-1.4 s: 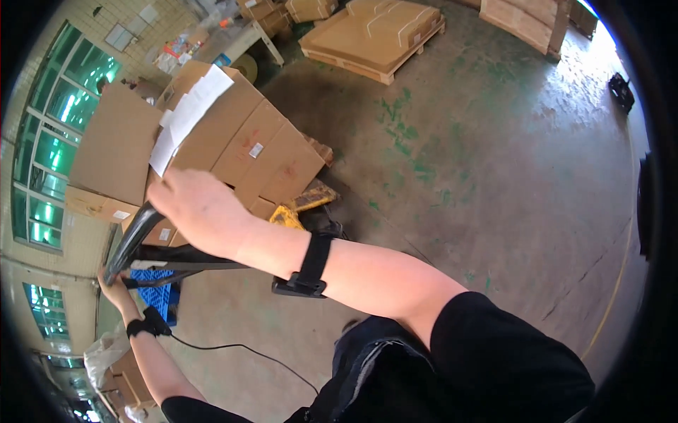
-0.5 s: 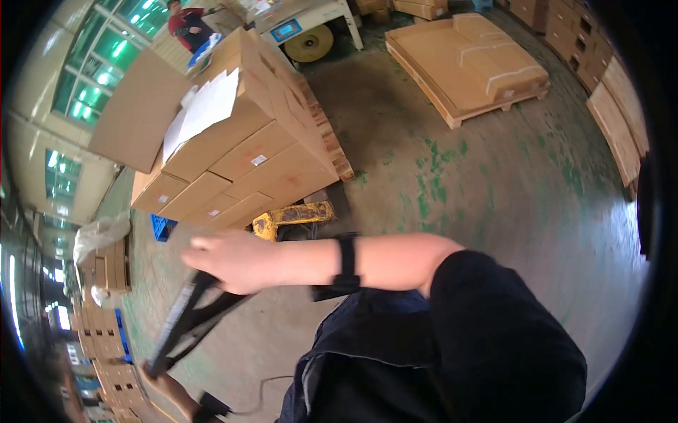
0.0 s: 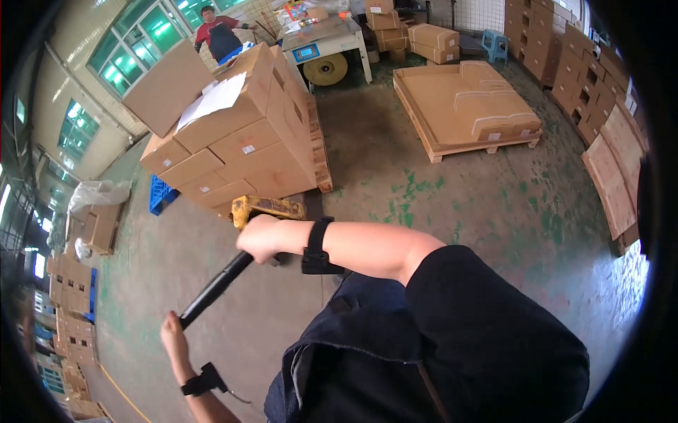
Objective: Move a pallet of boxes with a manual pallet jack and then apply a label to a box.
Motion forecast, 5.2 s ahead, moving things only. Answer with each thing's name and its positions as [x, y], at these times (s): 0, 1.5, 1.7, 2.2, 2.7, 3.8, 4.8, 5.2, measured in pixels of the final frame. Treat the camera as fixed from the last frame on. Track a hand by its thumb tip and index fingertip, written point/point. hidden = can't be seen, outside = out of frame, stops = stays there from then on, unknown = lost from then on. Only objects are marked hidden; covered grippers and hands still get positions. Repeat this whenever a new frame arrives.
yellow pallet jack with black handle: [252, 208] [332, 176] [334, 157] [308, 91] [251, 143] [257, 185] [275, 156] [281, 154]
wooden pallet stacked with cardboard boxes: [235, 140] [305, 98] [305, 87] [272, 55] [210, 118] [212, 129] [225, 116] [234, 106]
left hand: [171, 311]/[180, 325] [357, 326]/[353, 335] [386, 309]/[383, 321] [374, 206]/[378, 232] [94, 163]/[105, 175] [87, 164]/[98, 166] [60, 189]/[78, 193] [65, 204]/[81, 213]
right hand: [265, 255]/[259, 252] [410, 217]/[401, 223] [418, 198]/[414, 200] [386, 92]/[380, 87] [209, 70]/[202, 69] [205, 63]/[199, 64] [196, 63]/[195, 57] [181, 83]/[182, 79]

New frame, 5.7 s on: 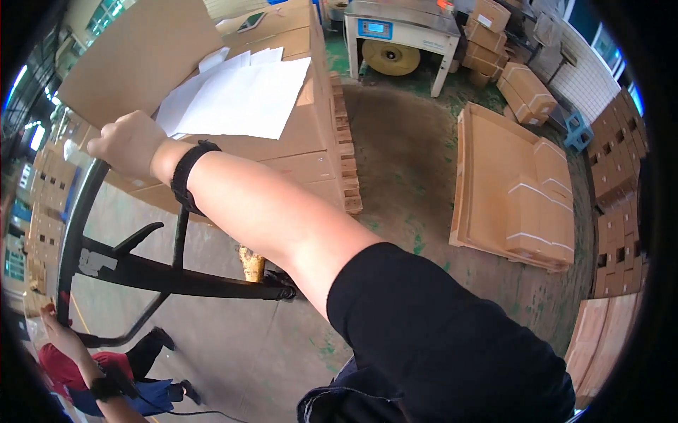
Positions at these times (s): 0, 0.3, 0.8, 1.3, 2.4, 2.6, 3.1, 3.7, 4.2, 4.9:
yellow pallet jack with black handle: [254, 266] [238, 255] [180, 241] [162, 225] [167, 194] [153, 169] [128, 151] [130, 213] [130, 209] [194, 163]
wooden pallet stacked with cardboard boxes: [249, 143] [230, 162] [250, 122] [250, 116] [276, 129] [280, 124] [248, 117] stops
left hand: [47, 313]/[45, 303] [51, 291]/[43, 281] [80, 175]/[87, 172] [86, 159]/[95, 157] [81, 158]/[87, 150] [82, 154]/[95, 153] [90, 149]/[105, 150] [80, 184]/[92, 180] [80, 197]/[91, 189] [91, 135]/[102, 132]
right hand: [107, 155]/[104, 154] [111, 147]/[108, 140] [186, 93]/[176, 84] [185, 106]/[174, 97] [170, 111]/[160, 108] [194, 108]/[182, 100] [199, 115]/[187, 100] [176, 190]/[153, 176] [164, 195]/[179, 166] [286, 134]/[287, 128]

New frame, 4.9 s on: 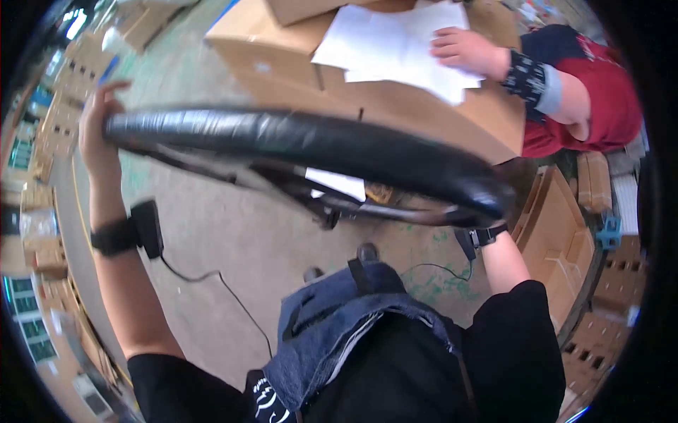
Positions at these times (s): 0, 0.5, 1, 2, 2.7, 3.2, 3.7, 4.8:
yellow pallet jack with black handle: [339, 201] [335, 183] [335, 183] [262, 186] [263, 241] [264, 246] [228, 304] [217, 344]
printed white paper sheet: [337, 185] [337, 185] [347, 183] [127, 244] [131, 247] [217, 348] [200, 400] [119, 283]
left hand: [98, 95]/[124, 82] [120, 124]/[149, 97] [227, 277]/[230, 278] [106, 219]/[108, 217] [143, 286]/[150, 278] [185, 326]/[184, 318] [170, 373]/[169, 366] [106, 266]/[107, 265]
right hand: [435, 165]/[432, 151] [360, 262]/[361, 255] [329, 208]/[334, 220] [324, 224]/[327, 186] [221, 383]/[241, 392] [223, 366]/[232, 363] [213, 419]/[220, 413] outside

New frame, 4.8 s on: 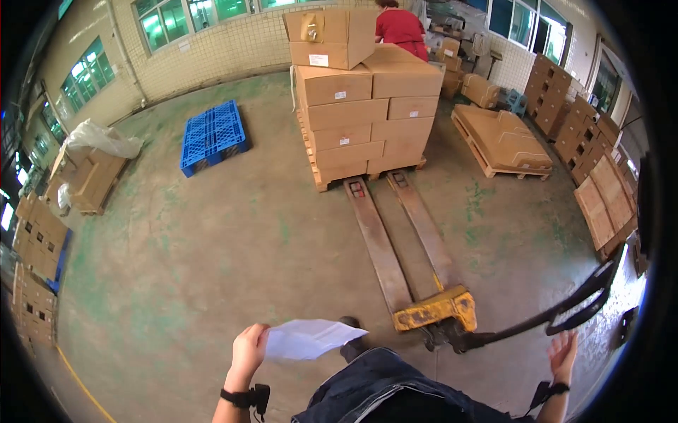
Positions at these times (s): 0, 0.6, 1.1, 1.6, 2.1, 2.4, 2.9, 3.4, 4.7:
printed white paper sheet: [309, 338] [269, 212] [272, 128] [296, 105] [285, 95] [282, 96] [287, 93] [314, 81] hidden
small white label scrap: [340, 95] [340, 95] [340, 95] [340, 95] [345, 103] [346, 107] [346, 107] [344, 110] [302, 60]
left hand: [265, 332]/[266, 329] [244, 200]/[244, 199] [263, 121]/[267, 119] [276, 99]/[281, 97] [270, 75]/[271, 75] [259, 72]/[261, 72] [263, 71]/[264, 72] [287, 69]/[288, 70] [306, 56]/[307, 57]
right hand: [577, 333]/[570, 326] [471, 333]/[468, 332] [339, 128]/[337, 131] [350, 110]/[352, 111] [350, 107]/[353, 109] [347, 108]/[348, 109] [343, 109]/[345, 110] [345, 111]/[343, 113] [347, 149]/[346, 151]

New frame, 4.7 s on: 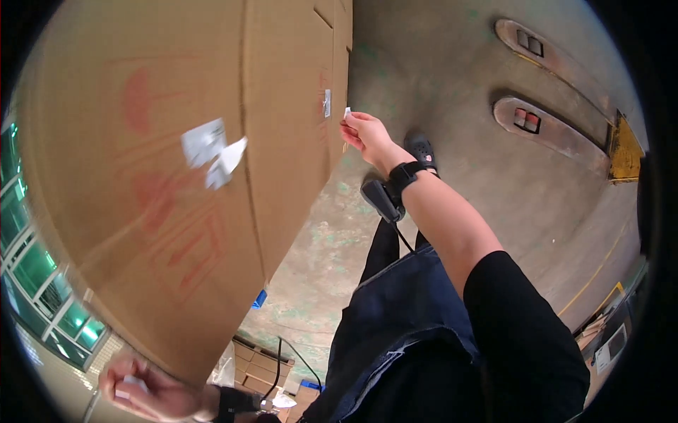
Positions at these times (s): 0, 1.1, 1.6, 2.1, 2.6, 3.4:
small white label scrap: [133, 382] hidden hidden hidden [154, 395] outside
small white label scrap: [327, 103] [322, 107] [325, 104] [328, 104] [330, 203] outside
left hand: [117, 390]/[109, 369] [114, 370]/[101, 364] [113, 344]/[99, 335] [116, 321]/[102, 311] [125, 398]/[115, 385] [277, 417]/[276, 411]
right hand: [346, 116]/[345, 116] [330, 102]/[330, 95] [333, 94]/[333, 91] [338, 107]/[332, 101] [336, 195]/[337, 185] [276, 421]/[233, 418]

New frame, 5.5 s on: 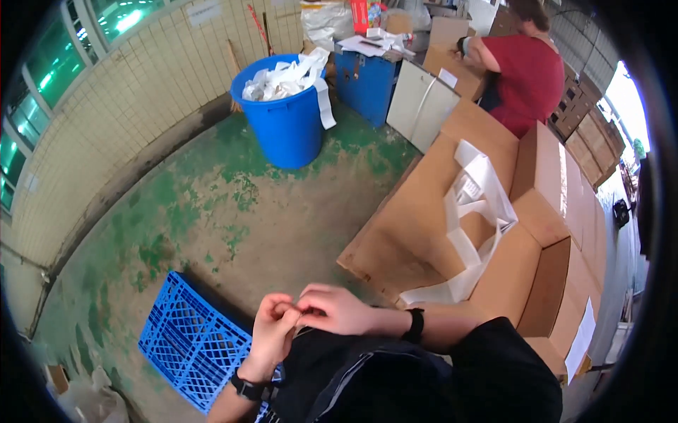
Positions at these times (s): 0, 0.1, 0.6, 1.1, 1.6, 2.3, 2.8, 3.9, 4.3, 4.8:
small white label scrap: hidden [281, 274] [248, 141] [271, 86] hidden hidden hidden hidden hidden hidden
small white label scrap: hidden [281, 274] [248, 141] [271, 86] hidden hidden hidden hidden hidden hidden
piece of brown packing tape: hidden hidden hidden hidden hidden [416, 7] [416, 7] [381, 27] [350, 2] [289, 37]
left hand: [296, 313]/[288, 302] [275, 268]/[274, 258] [244, 144]/[243, 139] [269, 85]/[269, 84] [264, 85]/[262, 86] [265, 85]/[264, 84] [261, 84]/[266, 80] [325, 62]/[329, 58] [331, 54]/[330, 50] [270, 61]/[268, 58]
right hand: [305, 323]/[303, 313] [285, 271]/[285, 265] [250, 145]/[253, 141] [290, 87]/[290, 88] [304, 113]/[307, 113] [292, 133]/[298, 135] [294, 142]/[298, 145] [396, 52]/[395, 61] [335, 58]/[334, 61] [373, 70]/[373, 73]

